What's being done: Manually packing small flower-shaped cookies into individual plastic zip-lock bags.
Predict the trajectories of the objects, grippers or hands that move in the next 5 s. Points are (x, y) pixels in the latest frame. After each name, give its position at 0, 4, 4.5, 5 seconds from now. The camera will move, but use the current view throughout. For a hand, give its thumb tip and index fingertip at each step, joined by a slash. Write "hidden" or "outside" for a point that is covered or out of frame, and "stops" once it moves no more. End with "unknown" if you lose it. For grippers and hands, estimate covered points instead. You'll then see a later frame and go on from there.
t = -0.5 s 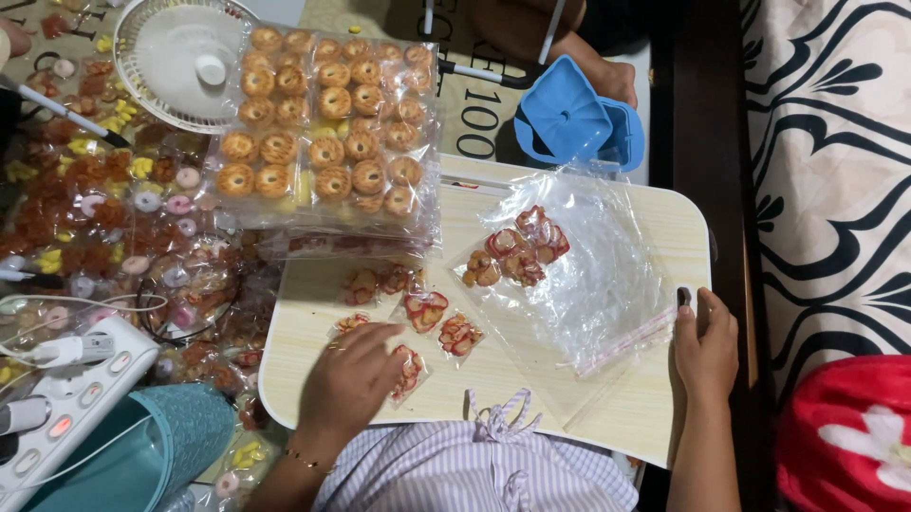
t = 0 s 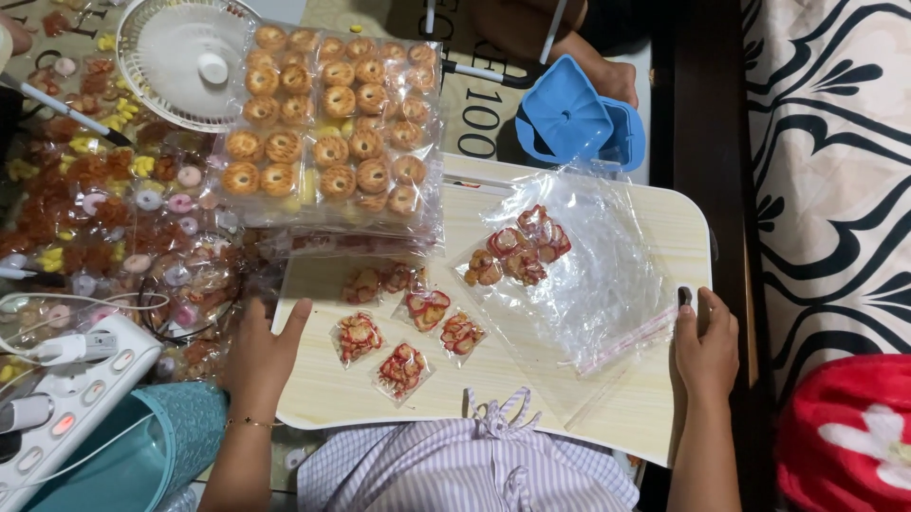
left hand: (307, 304)/(269, 316) (279, 301)/(290, 312) (274, 302)/(287, 318) (349, 330)/(340, 330)

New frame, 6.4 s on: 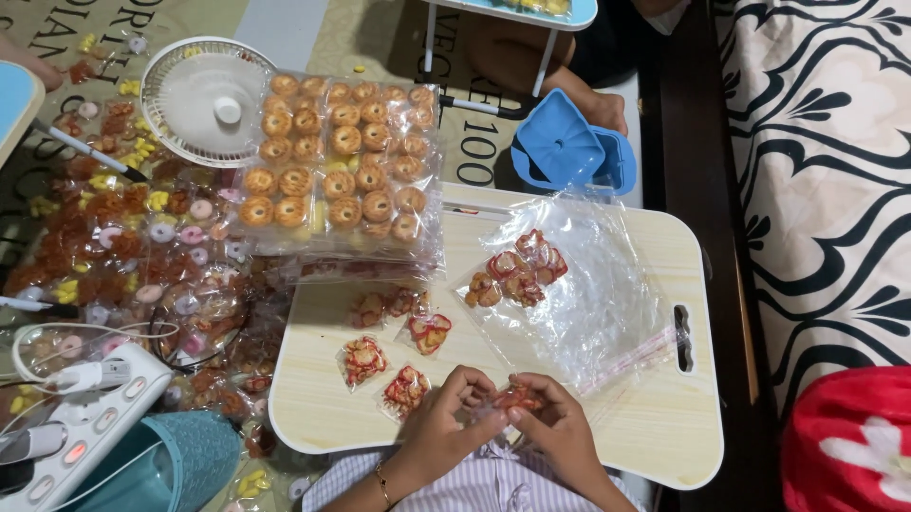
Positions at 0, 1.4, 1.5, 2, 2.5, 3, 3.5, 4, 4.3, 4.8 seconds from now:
small packet of red-edged flower cookies: (515, 402) (514, 412) (513, 411) (508, 408) (502, 413) (505, 406) (504, 408) (499, 407) (522, 402) (647, 398)
left hand: (502, 421)/(491, 392) (495, 416)/(492, 411) (492, 415)/(492, 406) (502, 419)/(495, 404) (497, 421)/(490, 411) (500, 417)/(493, 408) (504, 423)/(492, 411) (502, 419)/(489, 408) (507, 418)/(496, 397) (575, 396)/(557, 369)
right hand: (512, 417)/(512, 381) (510, 426)/(508, 394) (511, 426)/(509, 390) (525, 412)/(518, 394) (514, 421)/(511, 409) (518, 416)/(513, 399) (518, 416)/(514, 408) (517, 415)/(513, 405) (542, 408)/(538, 386) (664, 393)/(659, 382)

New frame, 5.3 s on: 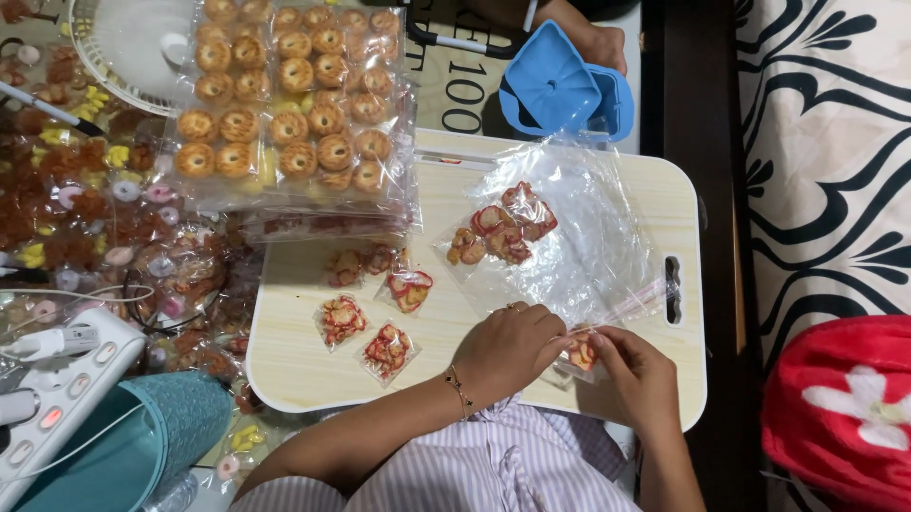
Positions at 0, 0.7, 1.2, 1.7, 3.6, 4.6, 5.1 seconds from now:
small packet of red-edged flower cookies: (581, 351) (533, 296) (493, 275) (490, 278) (486, 285) (493, 269) (498, 264)
left hand: (566, 343)/(552, 337) (498, 272)/(487, 230) (492, 267)/(492, 228) (491, 274)/(496, 234) outside/(1, 348) (487, 275)/(496, 235) (494, 266)/(501, 228)
right hand: (597, 342)/(595, 334) (557, 301)/(553, 281) (506, 295)/(504, 273) (497, 298)/(492, 283) (507, 306)/(501, 294) (517, 300)/(510, 271) (504, 290)/(507, 259)

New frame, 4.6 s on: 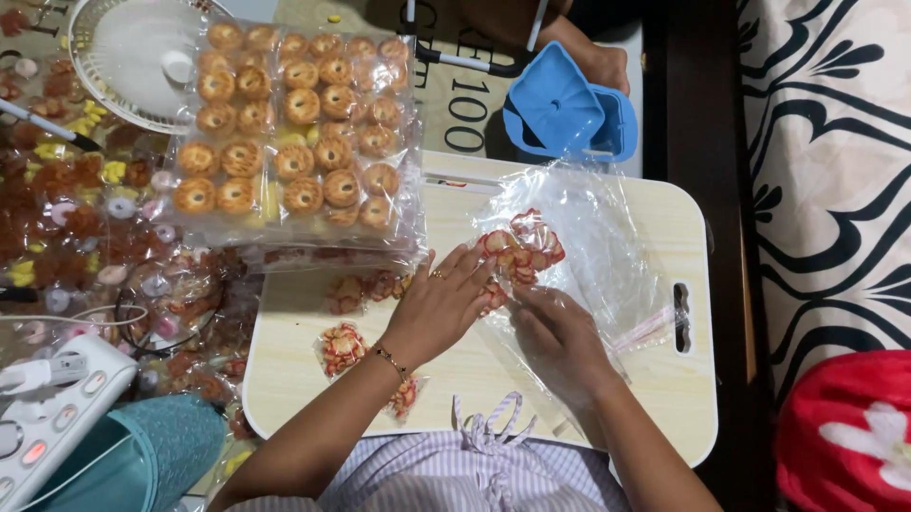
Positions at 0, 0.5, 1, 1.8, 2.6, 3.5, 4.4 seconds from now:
small packet of red-edged flower cookies: (403, 395) (403, 395) (403, 395) (405, 387) (404, 359) (489, 408) (491, 399)
left hand: (487, 298)/(497, 257) (494, 289)/(501, 250) (515, 298)/(519, 254) (403, 383)/(402, 352) (388, 370)/(383, 356) (473, 421)/(475, 402) (477, 404)/(481, 393)
right hand: (518, 323)/(511, 294) (504, 314)/(508, 282) (502, 314)/(526, 274) (690, 339)/(703, 326) (729, 332)/(761, 309) (508, 420)/(506, 402) (512, 405)/(511, 398)

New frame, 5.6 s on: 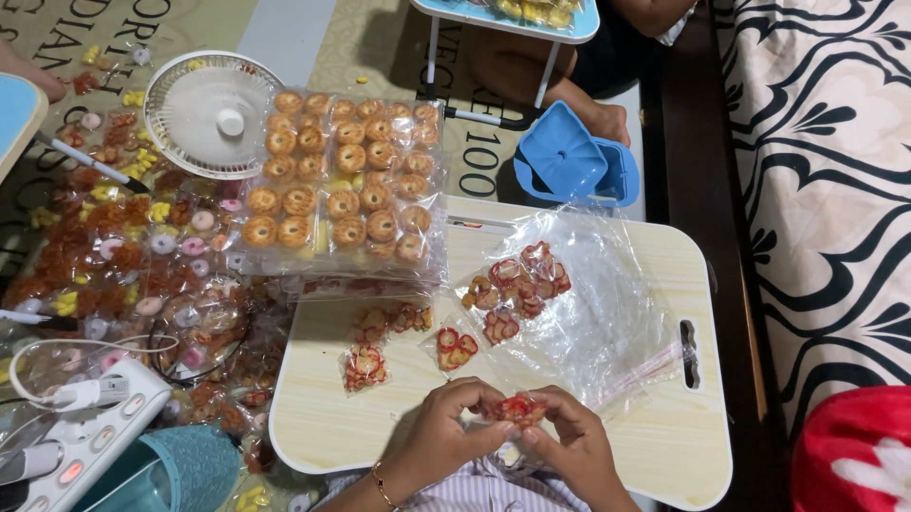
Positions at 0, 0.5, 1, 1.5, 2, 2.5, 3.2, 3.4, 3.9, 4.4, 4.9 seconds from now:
small packet of red-edged flower cookies: (518, 411) (513, 409) (511, 409) (515, 406) (509, 406) (514, 405) (510, 402) (516, 406) (670, 375) (631, 431) (589, 357)
left hand: (508, 432)/(502, 420) (507, 430)/(501, 414) (517, 430)/(510, 403) (508, 423)/(504, 408) (507, 420)/(503, 411) (504, 418)/(493, 401) (505, 418)/(491, 406) (515, 422)/(495, 410) (582, 434)/(583, 363) (573, 402)/(573, 354) (578, 342)/(576, 296)
right hand: (525, 438)/(523, 401) (533, 423)/(534, 408) (521, 438)/(524, 408) (522, 430)/(525, 388) (520, 429)/(519, 403) (516, 429)/(516, 404) (518, 427)/(520, 391) (523, 424)/(519, 402) (677, 395)/(686, 366) (652, 432)/(638, 424) (606, 385)/(598, 367)

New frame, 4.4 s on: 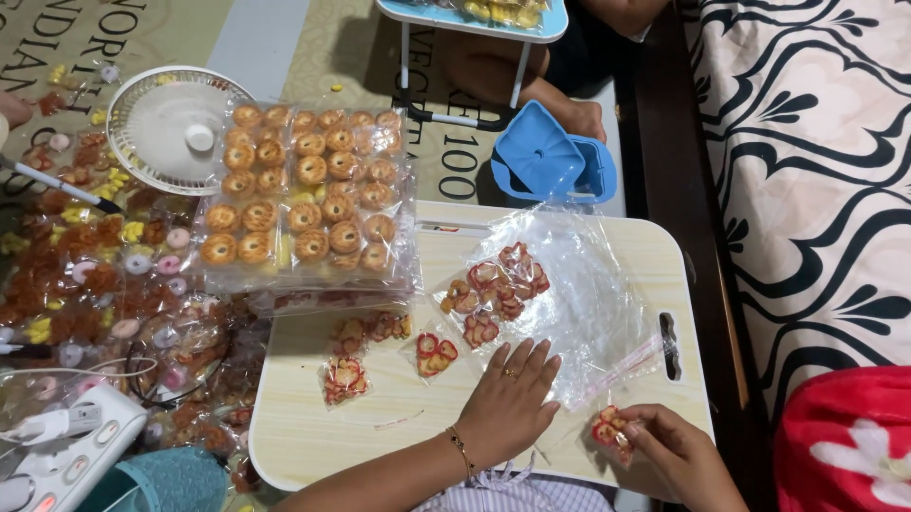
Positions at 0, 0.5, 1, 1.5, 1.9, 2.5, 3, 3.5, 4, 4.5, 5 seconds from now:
small packet of red-edged flower cookies: (613, 431) (569, 358) (550, 348) (546, 345) (546, 338) (550, 322) (553, 315) (553, 300) stops
left hand: (553, 405)/(552, 357) (553, 346)/(552, 297) (532, 329)/(532, 282) (528, 323)/(531, 282) (527, 323)/(531, 280) (525, 326)/(529, 285) (529, 323)/(536, 294) (528, 324)/(538, 293) (526, 325)/(537, 295) (526, 327)/(535, 289) (531, 326)/(539, 287)
right hand: (634, 432)/(620, 423) (586, 386)/(579, 368) (534, 389)/(540, 339) (555, 391)/(548, 356) (547, 386)/(552, 351) (538, 361)/(540, 327) (539, 350)/(538, 321) (537, 342)/(533, 310) (530, 348)/(537, 300) (532, 357)/(545, 308) (696, 377)/(681, 379)

